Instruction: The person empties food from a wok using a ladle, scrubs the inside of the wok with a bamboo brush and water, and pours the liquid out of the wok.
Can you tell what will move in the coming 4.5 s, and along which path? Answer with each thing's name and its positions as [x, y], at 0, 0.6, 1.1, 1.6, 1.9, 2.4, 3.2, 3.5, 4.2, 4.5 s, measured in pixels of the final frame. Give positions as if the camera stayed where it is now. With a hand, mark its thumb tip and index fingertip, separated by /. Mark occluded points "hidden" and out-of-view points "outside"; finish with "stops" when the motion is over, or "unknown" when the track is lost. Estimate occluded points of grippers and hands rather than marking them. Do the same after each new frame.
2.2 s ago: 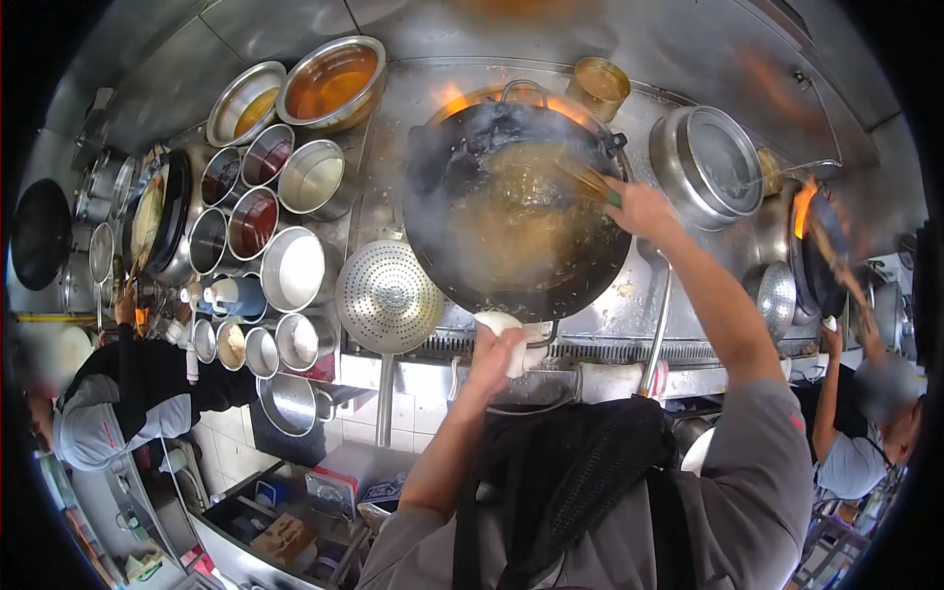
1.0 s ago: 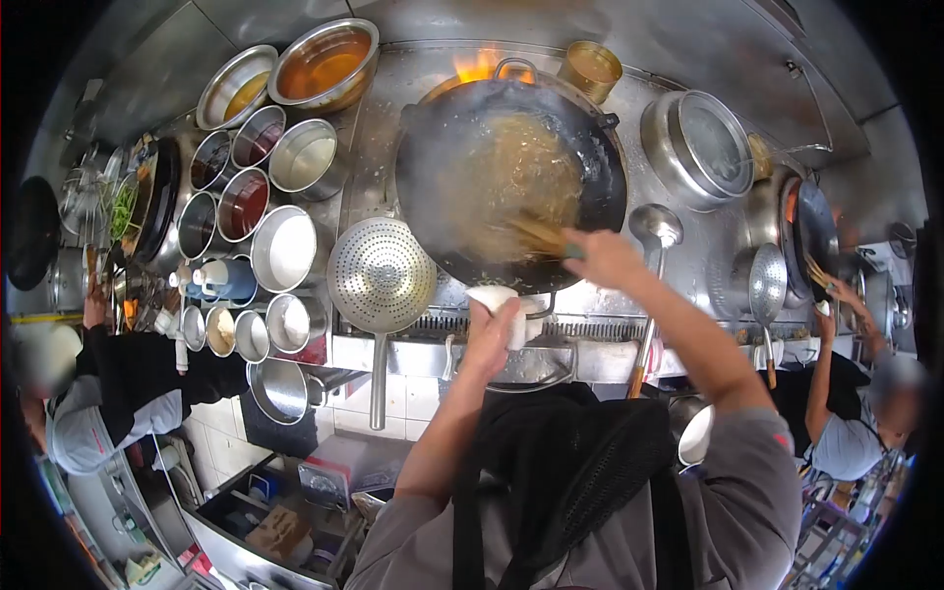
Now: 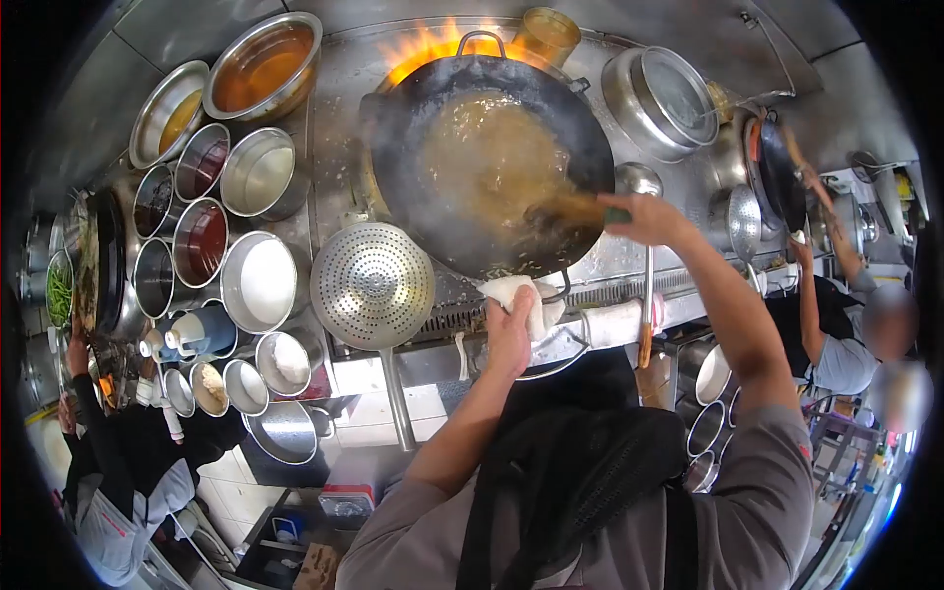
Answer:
large black wok: [491, 168] [490, 166] [504, 170] [518, 173] [525, 173] [521, 171] [510, 165] [516, 164] [507, 162] [504, 164]
bamboo wok brush: [584, 212] [581, 162] [465, 199] [611, 200] [532, 242] [542, 158] [469, 191] [537, 256] [577, 201] [508, 120]
left hand: [525, 291]/[514, 278] [527, 290]/[512, 273] [519, 289]/[500, 278] [521, 293]/[496, 286] [528, 288]/[523, 277] [537, 286]/[535, 274] [530, 284]/[518, 271] [529, 292]/[512, 287] [524, 281]/[521, 273] [534, 286]/[527, 272]
right hand: [611, 233]/[602, 197] [596, 188]/[595, 157] [480, 221]/[480, 187] [649, 210]/[618, 183] [580, 256]/[544, 222] [563, 183]/[550, 153] [494, 212]/[483, 181] [585, 267]/[551, 236] [613, 220]/[596, 188] [532, 147]/[526, 115]

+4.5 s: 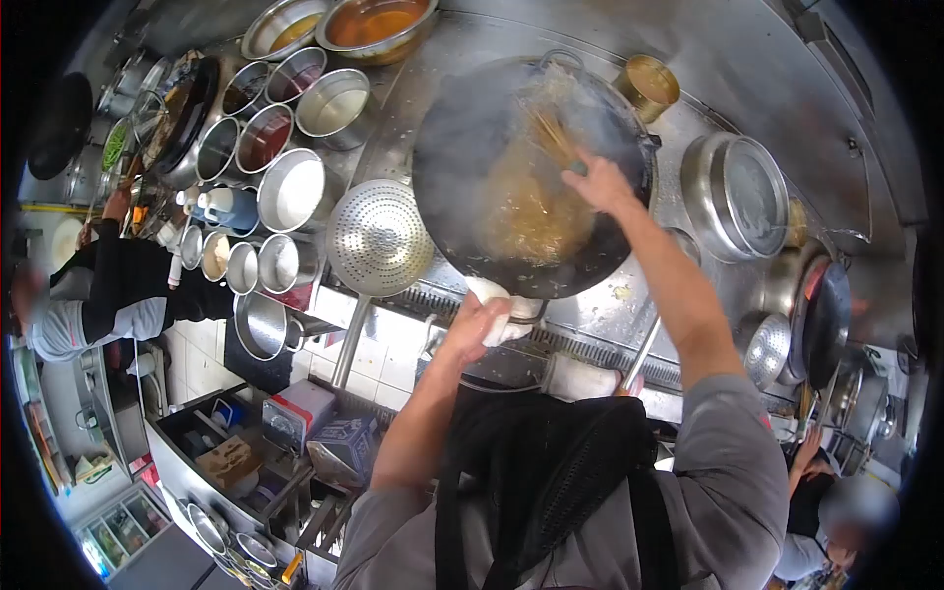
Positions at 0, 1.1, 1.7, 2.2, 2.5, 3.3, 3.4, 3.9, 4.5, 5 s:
bamboo wok brush: [559, 145] [562, 139] [513, 249] [576, 153] [484, 164] [542, 149] [512, 153] [545, 267] [578, 233] [495, 170]
right hand: [569, 177]/[579, 147] [570, 173]/[581, 142] [534, 274]/[539, 245] [580, 178]/[595, 149] [489, 184]/[504, 170] [543, 174]/[559, 156] [506, 176]/[521, 162] [576, 300]/[580, 265] [598, 268]/[606, 233] [509, 200]/[518, 176]

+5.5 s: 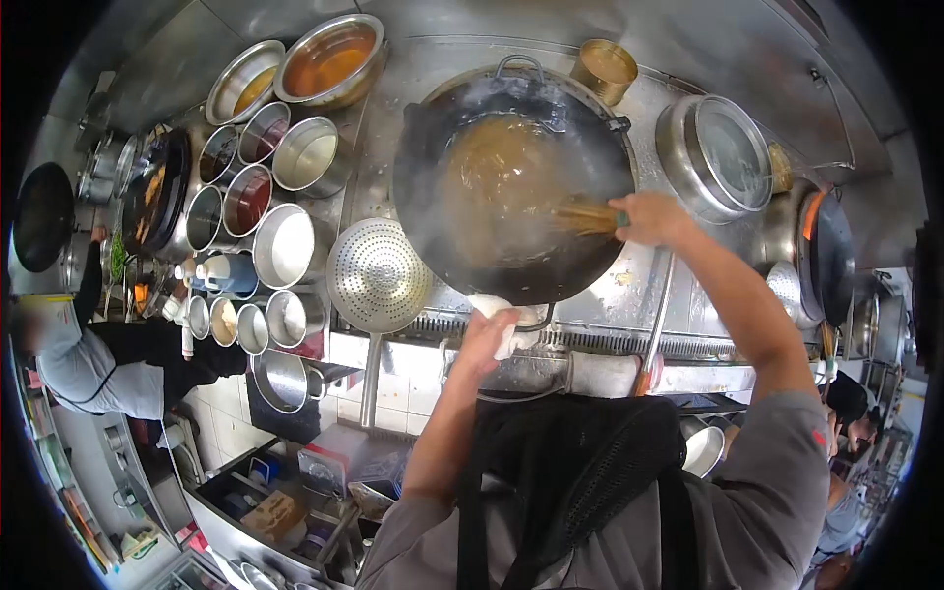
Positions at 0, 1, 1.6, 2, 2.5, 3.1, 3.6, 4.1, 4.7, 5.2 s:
bamboo wok brush: [592, 218] [554, 258] [491, 175] [500, 258] [558, 155] [500, 253] [543, 158] [496, 246] [649, 242] [625, 352]
left hand: [513, 313]/[519, 308] [512, 310]/[516, 299] [515, 315]/[518, 308] [515, 311]/[519, 304] [515, 318]/[518, 307] [511, 312]/[518, 302] [509, 317]/[515, 307] [515, 310]/[511, 291] [517, 311]/[519, 301] [503, 324]/[502, 318]
right hand: [623, 233]/[613, 204] [590, 280]/[583, 242] [496, 188]/[509, 174] [529, 279]/[523, 257] [575, 179]/[580, 156] [533, 272]/[528, 251] [555, 176]/[562, 153] [525, 268]/[518, 242] [658, 296]/[664, 268] [617, 395]/[636, 373]

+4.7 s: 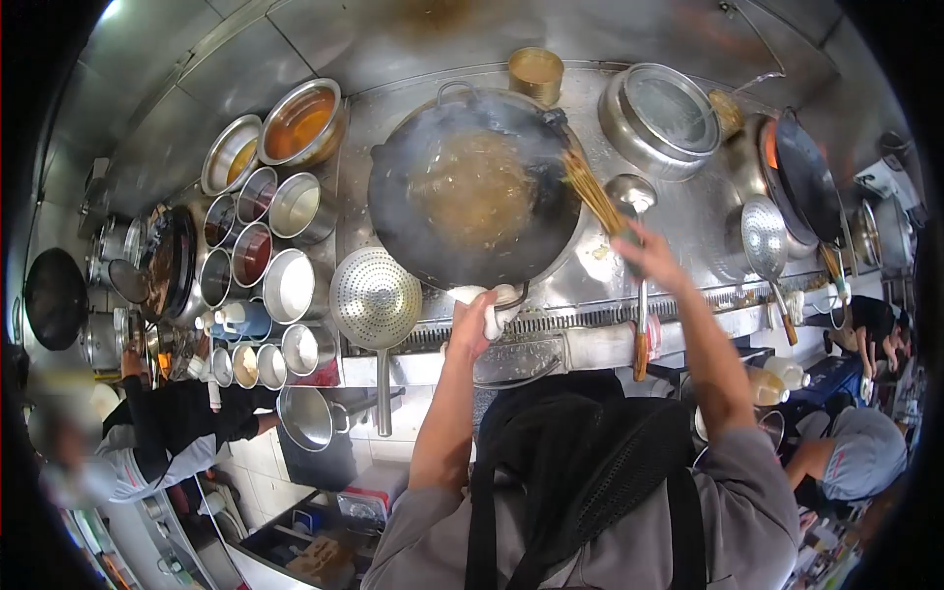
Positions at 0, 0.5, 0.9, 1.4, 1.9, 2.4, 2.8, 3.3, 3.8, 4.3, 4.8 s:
large black wok: [474, 196] [476, 201] [476, 208] [503, 191] [558, 168] [506, 166] [478, 190] stops
bamboo wok brush: [602, 206] [613, 315] [625, 302] [536, 212] [611, 200] [602, 212] [621, 246] [609, 296] stops
white cloth: [484, 305] [479, 322] [498, 333] [555, 331] [572, 322] [529, 302] [484, 302] [458, 323] [593, 303] [635, 345] [612, 412]
left hand: [494, 294]/[495, 287] [486, 310]/[484, 306] [501, 322]/[494, 309] [555, 324]/[535, 306] [570, 320]/[557, 295] [529, 300]/[505, 278] [491, 294]/[486, 285] [453, 309]/[459, 303] [544, 282]/[533, 255] [608, 373]/[608, 301] [629, 402]/[626, 384]
right hand: [614, 245]/[619, 223] [609, 352]/[627, 332] [623, 341]/[639, 319] [564, 243]/[558, 225] [657, 229]/[625, 210] [640, 258]/[633, 223] [615, 289]/[638, 261] [552, 307]/[551, 289] [617, 316]/[593, 296] [653, 315]/[628, 332] [628, 371]/[585, 392]

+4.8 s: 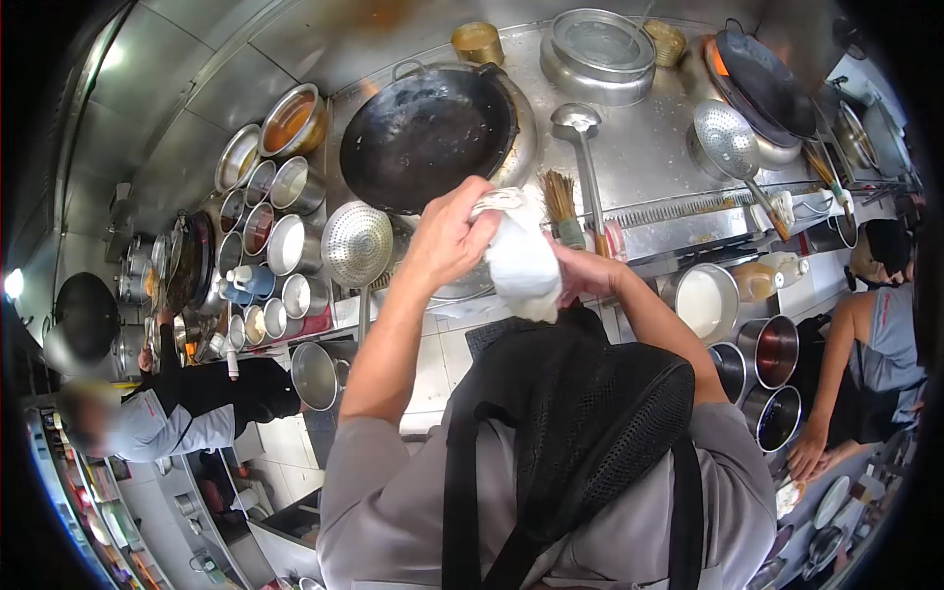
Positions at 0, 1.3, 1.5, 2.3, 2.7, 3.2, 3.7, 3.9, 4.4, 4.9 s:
white cloth: [519, 257] [390, 326] [412, 322] [384, 310] [380, 319] [397, 290] stops
steel ladle with wooden handle: [592, 187] [592, 187] [592, 187] [592, 187] [592, 187] [595, 186] [595, 169] [617, 117] [614, 97] [600, 85]
left hand: [495, 210]/[491, 197] [390, 327]/[384, 306] [372, 332]/[378, 308] [330, 320]/[363, 300] [369, 307]/[375, 304] [397, 296]/[376, 280] [381, 283]/[351, 286] [403, 189]/[376, 182] [598, 76]/[581, 61] [617, 37]/[603, 40]
right hand: [547, 232]/[526, 275] [393, 327]/[404, 291] [434, 308]/[433, 303] [304, 327]/[303, 296] [411, 278]/[415, 263] [591, 205]/[609, 187] [600, 178]/[609, 170] [617, 119]/[624, 111] [614, 92]/[614, 91] [602, 102]/[604, 104]

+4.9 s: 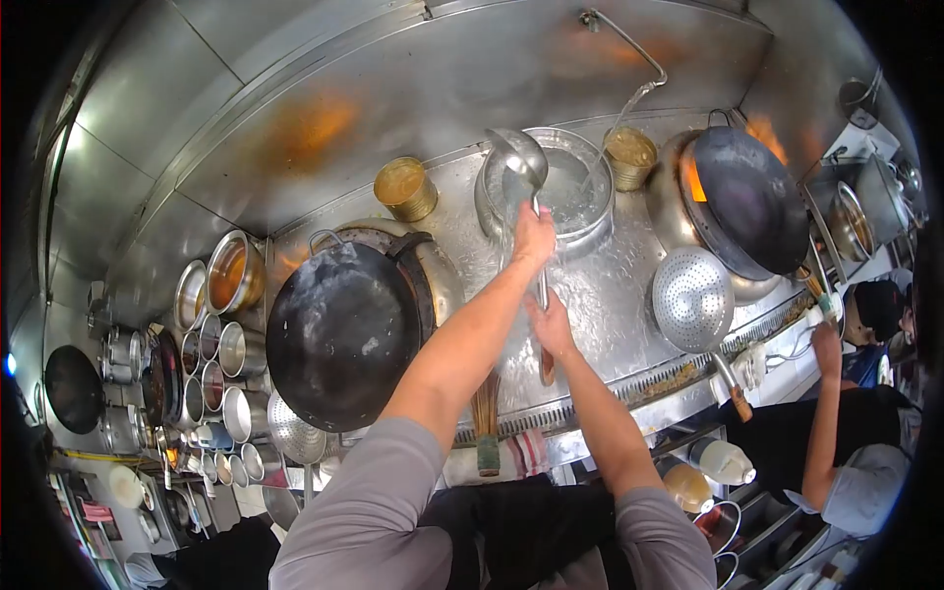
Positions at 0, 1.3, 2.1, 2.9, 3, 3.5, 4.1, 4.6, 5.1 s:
steel ladle with wooden handle: [538, 251] [547, 238] [511, 205] [516, 300] [481, 323] [569, 258] [547, 287] [451, 341] [521, 382]
left hand: [553, 207]/[537, 207] [363, 418]/[360, 402] [356, 443]/[351, 430] [386, 320]/[385, 312] [387, 304]/[386, 299] [305, 350]/[298, 339] [380, 304]/[382, 296] [316, 341]/[315, 329] [327, 481]/[312, 469]
right hand: [529, 300]/[534, 295] [544, 248]/[543, 253] [510, 228]/[515, 211] [533, 315]/[516, 308] [496, 347]/[482, 331] [568, 284]/[573, 254] [550, 295]/[546, 294] [463, 378]/[464, 341] [535, 432]/[539, 400]

